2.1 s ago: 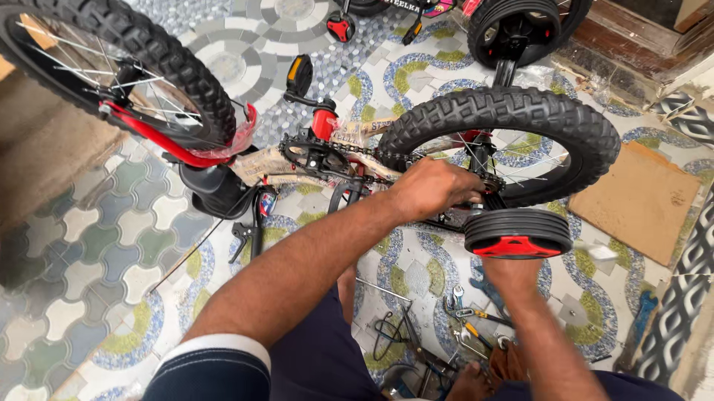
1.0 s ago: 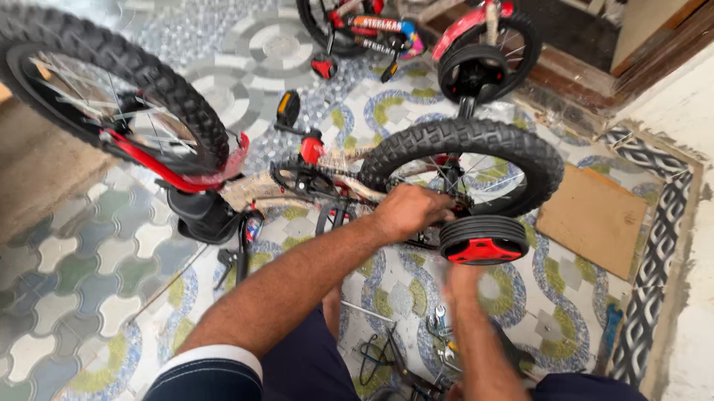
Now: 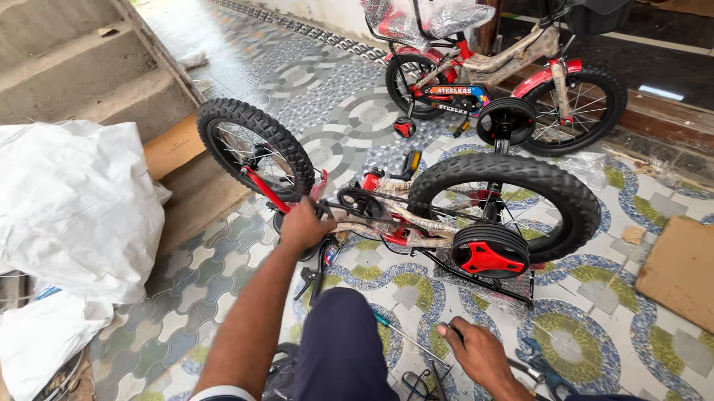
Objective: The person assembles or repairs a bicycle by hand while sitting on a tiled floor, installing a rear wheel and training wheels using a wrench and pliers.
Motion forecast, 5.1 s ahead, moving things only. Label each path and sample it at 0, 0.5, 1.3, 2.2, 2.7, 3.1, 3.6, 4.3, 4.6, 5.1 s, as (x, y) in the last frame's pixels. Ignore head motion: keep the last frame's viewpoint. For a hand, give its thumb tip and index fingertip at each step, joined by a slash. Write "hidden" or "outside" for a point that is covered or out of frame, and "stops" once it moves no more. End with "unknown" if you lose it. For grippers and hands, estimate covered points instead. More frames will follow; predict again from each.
red and beige child's bicycle with training wheels: (396, 212) (390, 218) (393, 223) (392, 223) (397, 228) (395, 224) (394, 227) (410, 232) (435, 219) (414, 189)
small steel socket: (454, 331) (484, 333) (542, 304) (537, 291) (547, 305) (549, 306) (632, 242) (573, 375) (568, 321) (502, 308)
left hand: (337, 226)/(312, 210) (392, 238)/(380, 233) (351, 225)/(360, 233) (361, 219)/(367, 241) (343, 235)/(343, 244) (364, 246)/(364, 248) (318, 221)/(305, 227) (343, 88)/(333, 89) (373, 190)/(378, 168) (391, 264)/(344, 219)
right hand: (441, 327)/(455, 340) (471, 326)/(480, 333) (506, 292)/(539, 268) (497, 282)/(525, 256) (503, 291)/(532, 263) (506, 293)/(534, 266) (544, 261)/(580, 214) (527, 345)/(567, 329) (506, 316)/(550, 278) (456, 299)/(490, 276)

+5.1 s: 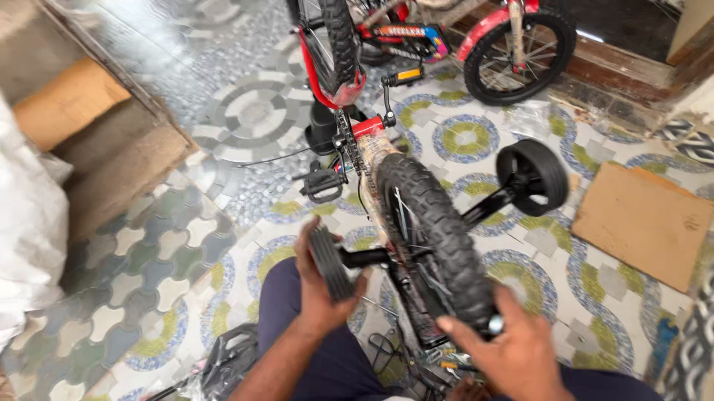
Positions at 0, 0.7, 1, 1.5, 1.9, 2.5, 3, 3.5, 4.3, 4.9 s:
red and beige child's bicycle with training wheels: (390, 178) (389, 163) (397, 165) (381, 174) (378, 177) (413, 188) (402, 192) (402, 190) (398, 192) (380, 216)
small steel socket: (494, 325) (469, 272) (448, 307) hidden hidden hidden hidden hidden hidden hidden
long chrome socket wrench handle: hidden hidden (492, 344) (492, 344) (492, 344) (492, 344) hidden hidden (484, 321) (463, 312)
left hand: (366, 270)/(307, 226) (374, 273)/(326, 237) (393, 310)/(380, 253) (354, 324)/(347, 304) (357, 314)/(350, 295) (370, 279)/(368, 262) (376, 273)/(362, 273) (375, 271)/(360, 273) (374, 268)/(360, 270) (367, 269)/(357, 266)
right hand: (444, 317)/(479, 284) (457, 267)/(457, 267) (438, 307)/(446, 310) (404, 267)/(412, 259) (397, 268)/(409, 267) (470, 279)/(469, 263) (422, 231)/(447, 205) (429, 354)/(446, 344) (458, 322)/(470, 310) (478, 350)/(483, 334)

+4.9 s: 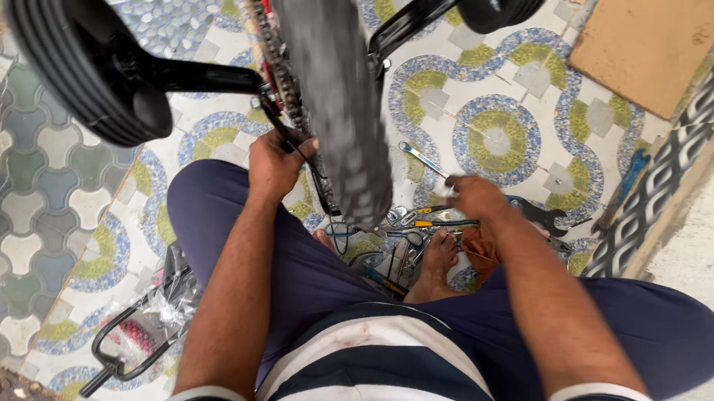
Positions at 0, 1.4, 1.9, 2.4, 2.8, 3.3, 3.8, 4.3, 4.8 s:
red and beige child's bicycle with training wheels: (318, 67) (321, 14) (317, 36) (272, 30) (271, 12) (288, 17) (332, 9) (317, 22) (317, 16)
long chrome socket wrench handle: (430, 165) (444, 178) (444, 178) (444, 178) (444, 178) (444, 178) (444, 178) hidden hidden
small round spoke wrench: hidden hidden (441, 217) hidden hidden hidden (425, 210) (397, 212) (394, 209)
left hand: (315, 143)/(303, 142) (321, 149)/(303, 137) (313, 157)/(293, 160) (298, 168)/(294, 159) (296, 146)/(296, 138) (309, 148)/(302, 147) (321, 136)/(302, 135) (312, 138)/(295, 139) (310, 135)/(296, 138)
right hand: (447, 202)/(451, 185) (532, 140)/(543, 117) (390, 215)/(410, 173) (360, 246)/(373, 214) (370, 244)/(378, 212) (378, 232)/(384, 209) (367, 211)/(411, 146) (371, 211)/(387, 198) (361, 214)/(386, 195)

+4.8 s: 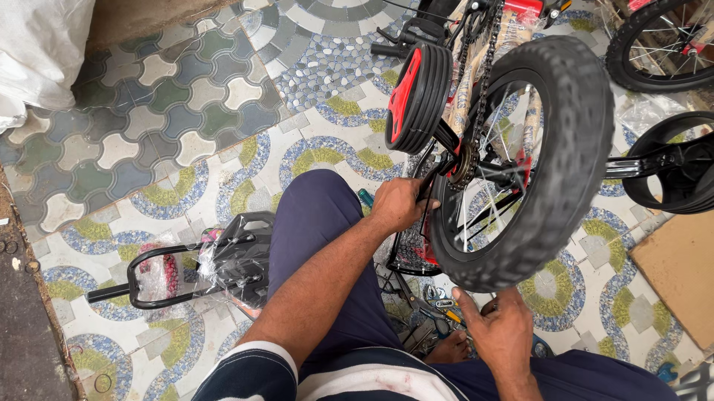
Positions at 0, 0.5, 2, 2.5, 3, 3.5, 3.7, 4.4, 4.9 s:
red and beige child's bicycle with training wheels: (508, 128) (508, 133) (518, 152) (506, 145) (506, 146) (507, 143) (507, 142) (502, 144) (508, 139)
small round spoke wrench: (490, 307) (488, 305) (467, 245) (465, 234) (467, 241) (467, 240) (466, 236) (482, 232) (470, 237)
left hand: (439, 204)/(421, 198) (425, 211)/(417, 194) (447, 294)/(450, 256) (447, 291)/(450, 254) (447, 292)/(451, 256) (448, 292)/(451, 256) (448, 291)/(451, 255) (443, 287)/(444, 244) (447, 293)/(445, 248)
right hand: (457, 295)/(484, 290) (461, 298)/(472, 294) (473, 245)/(480, 231) (460, 239)/(473, 224) (469, 248)/(472, 222) (468, 243)/(469, 220) (462, 239)/(468, 224) (483, 239)/(490, 228) (470, 240)/(473, 223)

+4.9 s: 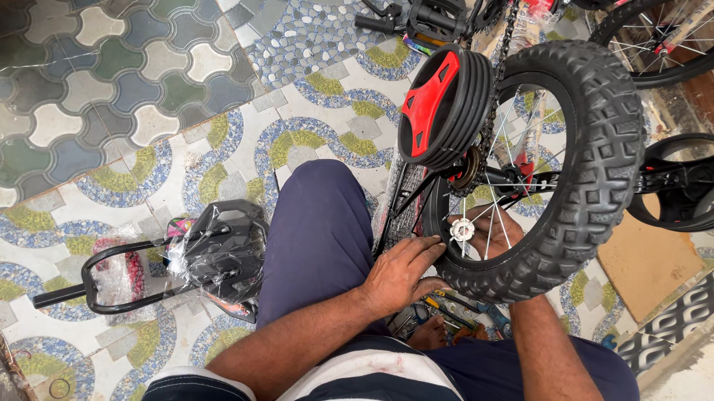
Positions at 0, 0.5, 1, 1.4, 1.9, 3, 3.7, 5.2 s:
right hand: (462, 233)/(466, 215) (458, 232)/(466, 227) (466, 242)/(464, 220) (467, 238)/(467, 215) (464, 238)/(466, 217) (457, 231)/(466, 217) (470, 243)/(481, 233) (455, 229)/(456, 206)

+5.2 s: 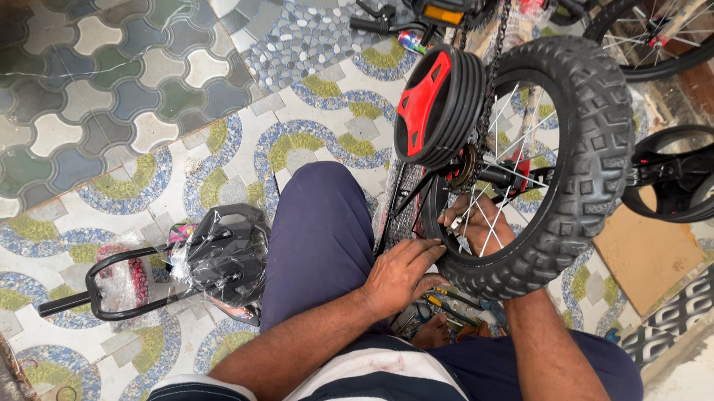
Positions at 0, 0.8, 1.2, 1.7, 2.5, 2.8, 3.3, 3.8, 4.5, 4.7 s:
red and beige child's bicycle with training wheels: (505, 134) (509, 135) (509, 133) (510, 123) (490, 120) (492, 123) (494, 120) (505, 120) (493, 123) (489, 127)
small round spoke wrench: (457, 224) (455, 227) (462, 221) (472, 228) hidden hidden hidden hidden hidden hidden
left hand: (445, 285)/(444, 245) (445, 287)/(444, 248) (445, 287)/(445, 248) (420, 200)/(414, 178) (435, 194)/(416, 188) (435, 195)/(413, 190) (433, 194)/(412, 190) (433, 194)/(413, 192) (430, 191)/(413, 181) (427, 191)/(413, 177)
right hand: (455, 228)/(456, 206) (457, 233)/(464, 209) (452, 229)/(462, 208) (476, 220)/(482, 209) (570, 258)/(595, 222) (451, 283)/(477, 270) (502, 275)/(513, 257) (509, 287)/(543, 262) (379, 301)/(371, 293) (375, 309)/(372, 296)

